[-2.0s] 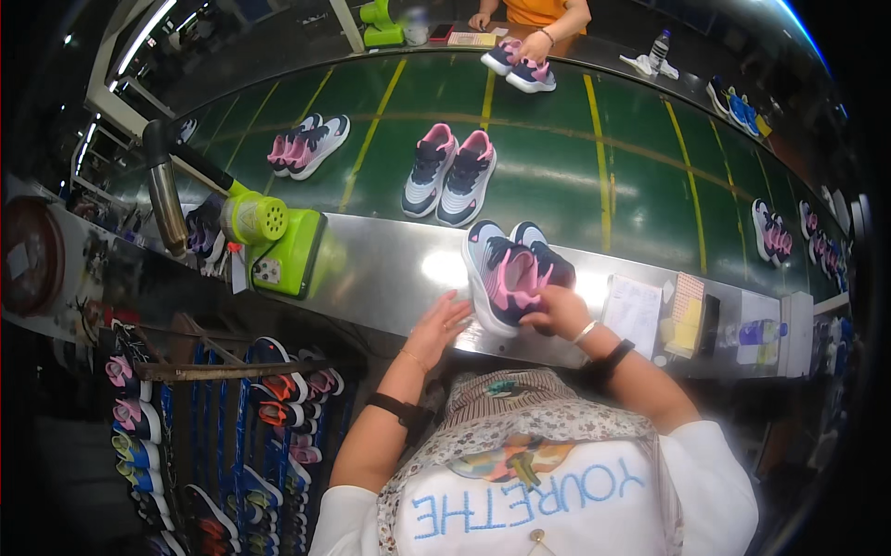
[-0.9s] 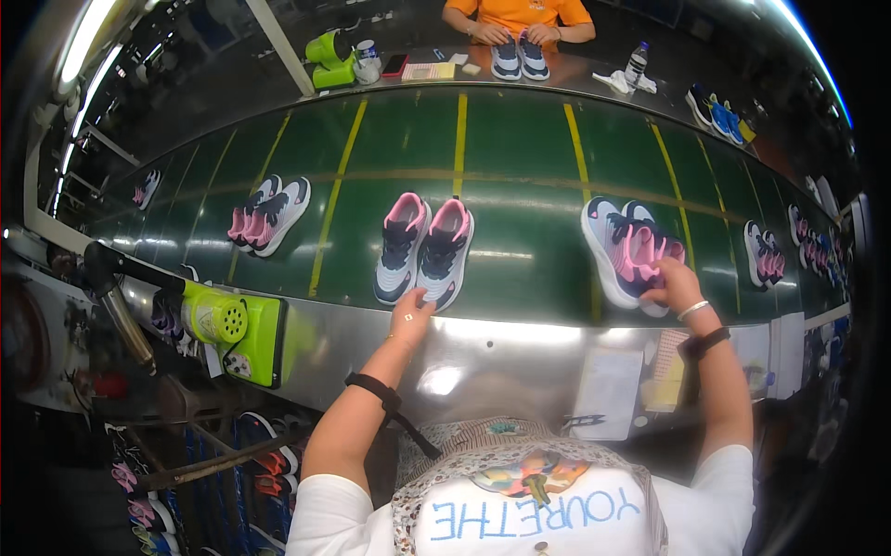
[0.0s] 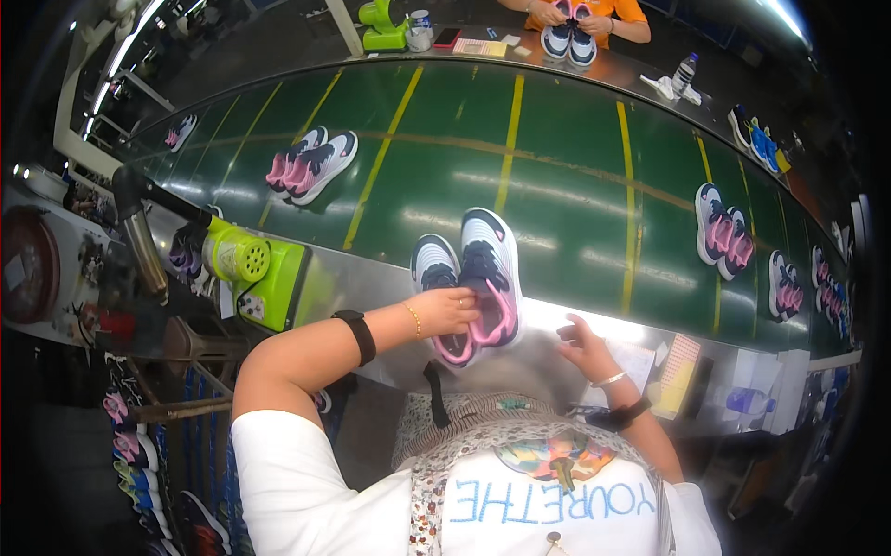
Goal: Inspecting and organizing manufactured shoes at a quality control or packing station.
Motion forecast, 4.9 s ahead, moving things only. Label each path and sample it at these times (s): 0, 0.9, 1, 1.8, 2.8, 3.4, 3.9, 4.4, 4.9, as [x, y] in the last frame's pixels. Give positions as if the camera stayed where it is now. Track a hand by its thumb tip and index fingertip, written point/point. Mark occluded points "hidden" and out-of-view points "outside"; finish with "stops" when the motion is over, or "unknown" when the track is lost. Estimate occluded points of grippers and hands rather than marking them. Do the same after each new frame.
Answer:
pair of navy, grey and pink sneakers: [466, 285] [406, 363] [383, 379] [215, 498] [202, 488] stops
blue sneaker with lime lining: hidden [218, 555] [218, 555] hidden hidden hidden [263, 501] [310, 386] [447, 341]
blue sneaker with lime lining: hidden [220, 540] [220, 540] hidden hidden hidden [252, 486] [330, 411] [501, 345]
left hand: [451, 325]/[456, 324] [433, 396]/[414, 374] [405, 412]/[392, 386] [228, 495]/[213, 493] [262, 496]/[251, 490] [263, 502]/[259, 499] [286, 492]/[280, 492] [359, 449]/[347, 430] [425, 373]/[422, 363]
right hand: [558, 349]/[567, 318] [536, 323]/[533, 312] [533, 323]/[531, 313] [357, 405]/[349, 383] [341, 444]/[333, 433] [369, 428]/[368, 415] [386, 425]/[384, 412] [440, 389]/[435, 368] [515, 370]/[530, 339]

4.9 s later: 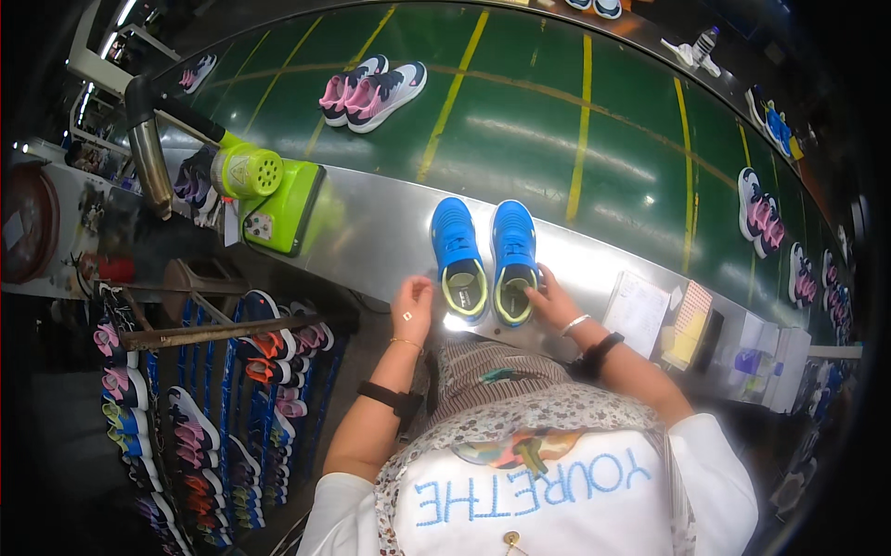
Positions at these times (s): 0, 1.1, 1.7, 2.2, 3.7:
blue sneaker with lime lining: [458, 257] [467, 240] [481, 264] [484, 266] [485, 258]
blue sneaker with lime lining: [514, 261] [549, 243] [573, 268] [579, 274] [565, 265]
left hand: [435, 290]/[432, 280] [452, 271]/[470, 255] [426, 267]/[491, 254] [421, 276]/[481, 261] [466, 244]/[493, 243]
right hand: [526, 292]/[540, 264] [564, 277]/[552, 252] [593, 267]/[546, 264] [602, 285]/[556, 271] [588, 242]/[543, 240]

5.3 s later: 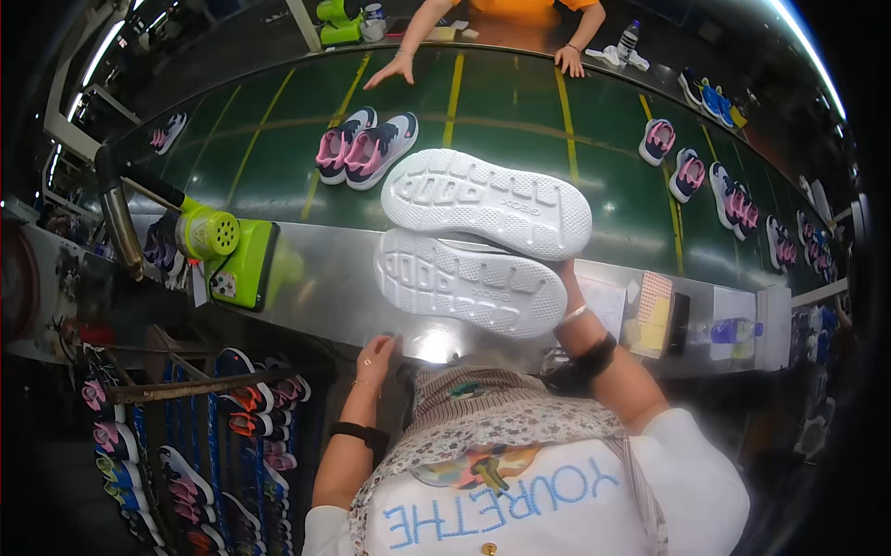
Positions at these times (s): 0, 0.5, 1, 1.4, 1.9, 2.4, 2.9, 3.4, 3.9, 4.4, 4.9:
blue sneaker with lime lining: [471, 285] [498, 232] [622, 189] stops
blue sneaker with lime lining: [487, 203] [546, 213] [661, 199] stops
left hand: [389, 341]/[389, 339] [383, 350]/[382, 347] [392, 410]/[389, 409] [385, 459]/[384, 458] [374, 502]/[376, 500] [426, 495]/[428, 494] [422, 499]/[421, 497] [371, 496]/[375, 493] [278, 498]/[283, 497] [284, 553]/outside [290, 553]/[290, 553]
right hand: [577, 239]/[522, 227] [542, 274]/[544, 239] [478, 317]/[476, 306] [355, 419]/[346, 414] [245, 411]/[244, 401] [267, 405]/[262, 387] [296, 404]/[290, 389] [290, 418]/[288, 409] [257, 445]/[260, 443] [263, 488]/[263, 487] [257, 512]/[257, 499]

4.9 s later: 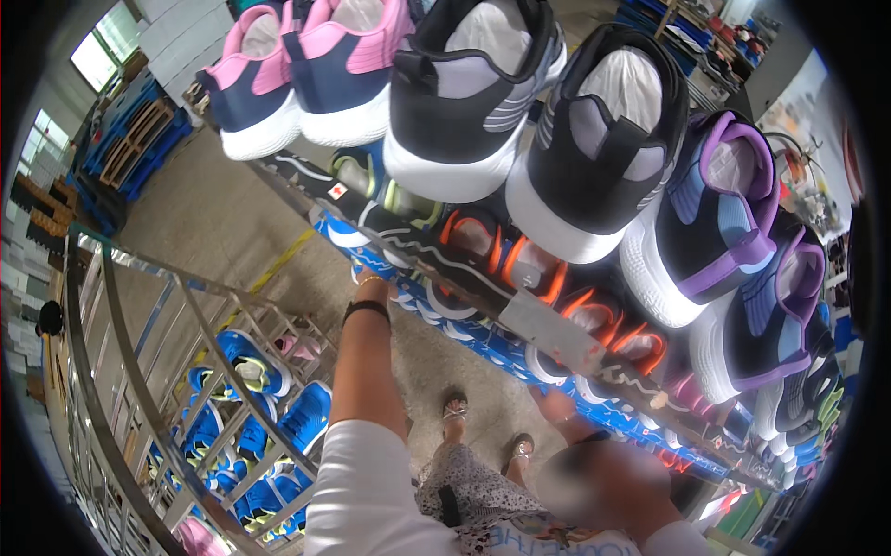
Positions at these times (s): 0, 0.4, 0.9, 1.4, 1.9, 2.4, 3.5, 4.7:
pair of blue sneakers with lime lining: hidden hidden hidden [573, 455] outside outside stops
pair of blue sneakers with lime lining: hidden hidden hidden [593, 484] outside outside stops
black and purple strap sneaker: hidden hidden hidden [632, 508] hidden hidden outside hidden
black and purple strap sneaker: hidden hidden hidden [623, 527] hidden outside hidden hidden
left hand: [398, 268]/[396, 258] [460, 321]/[464, 311] [511, 381]/[513, 360] [499, 484]/[505, 464] outside outside outside unknown
right hand: [526, 385]/[539, 378] [574, 391]/[577, 383] [581, 395]/[593, 390] [568, 507]/[568, 509] outside outside outside unknown

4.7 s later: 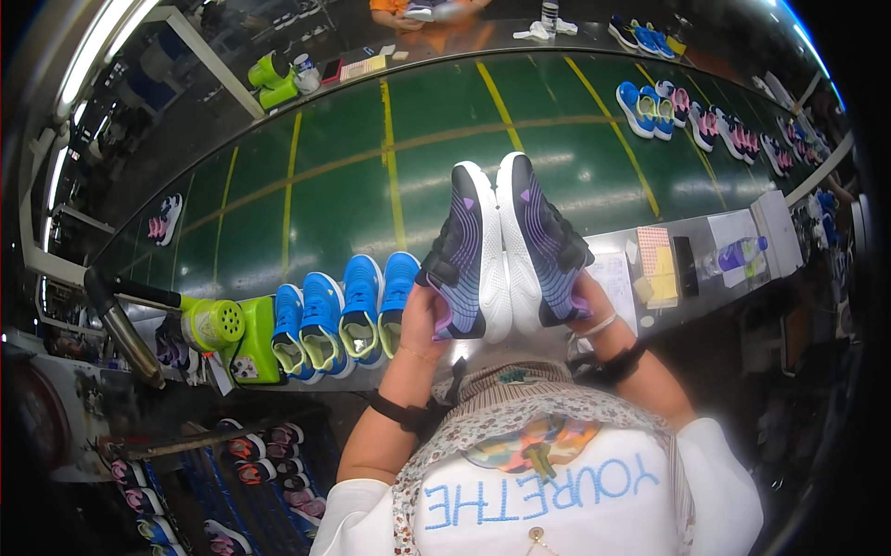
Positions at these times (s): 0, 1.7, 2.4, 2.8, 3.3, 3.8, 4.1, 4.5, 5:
black and purple strap sneaker: [466, 253] [229, 411] [223, 407] [247, 401] [289, 399] [272, 412] [269, 416] [271, 422] [280, 418]
black and purple strap sneaker: [540, 243] hidden [397, 322] stops
left hand: [435, 276]/[452, 255] [241, 434]/[231, 423] [234, 431]/[225, 420] [257, 430]/[251, 416] [287, 436]/[287, 375] [250, 390]/[234, 321] [251, 397]/[234, 326] [261, 404]/[239, 342] [258, 406]/[238, 336]
right hand: [567, 264]/[544, 253] [448, 304]/[436, 265] [427, 315]/[416, 281] [403, 324]/[390, 295] [236, 294]/[239, 338] [213, 327]/[237, 375] [208, 339]/[239, 385] [209, 352]/[240, 389] [220, 337]/[239, 383]

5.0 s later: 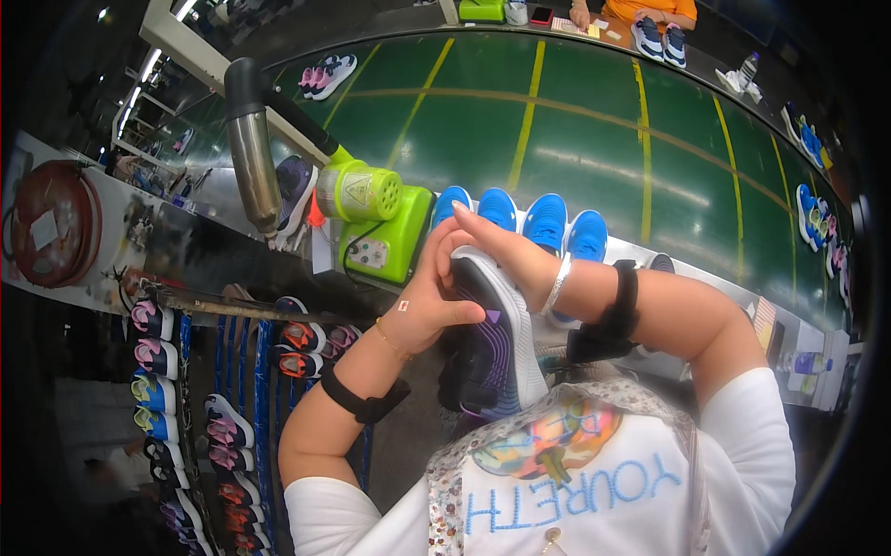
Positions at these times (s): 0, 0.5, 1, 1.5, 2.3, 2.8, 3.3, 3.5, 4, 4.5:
black and purple strap sneaker: [493, 338] [488, 340] [489, 341] [493, 352] [533, 260] [590, 248] [595, 243] [605, 244] [618, 242] [618, 252]
black and purple strap sneaker: [660, 268] [660, 268] [660, 268] [660, 268] [642, 299] [709, 268] [668, 281] [669, 280] [673, 275] [666, 276]
left hand: [486, 313]/[458, 215] [488, 322]/[454, 218] [476, 287]/[462, 222] [498, 288]/[467, 225] [493, 248]/[548, 251] [550, 238]/[585, 241] [580, 228]/[591, 219] [591, 226]/[601, 219] [605, 226]/[630, 234] [613, 241]/[620, 245]
right hand: [459, 205]/[448, 273] [455, 209]/[446, 279] [463, 201]/[458, 281] [448, 228]/[466, 294] [648, 323]/[661, 301] [744, 315]/[708, 272] [691, 311]/[683, 265] unknown

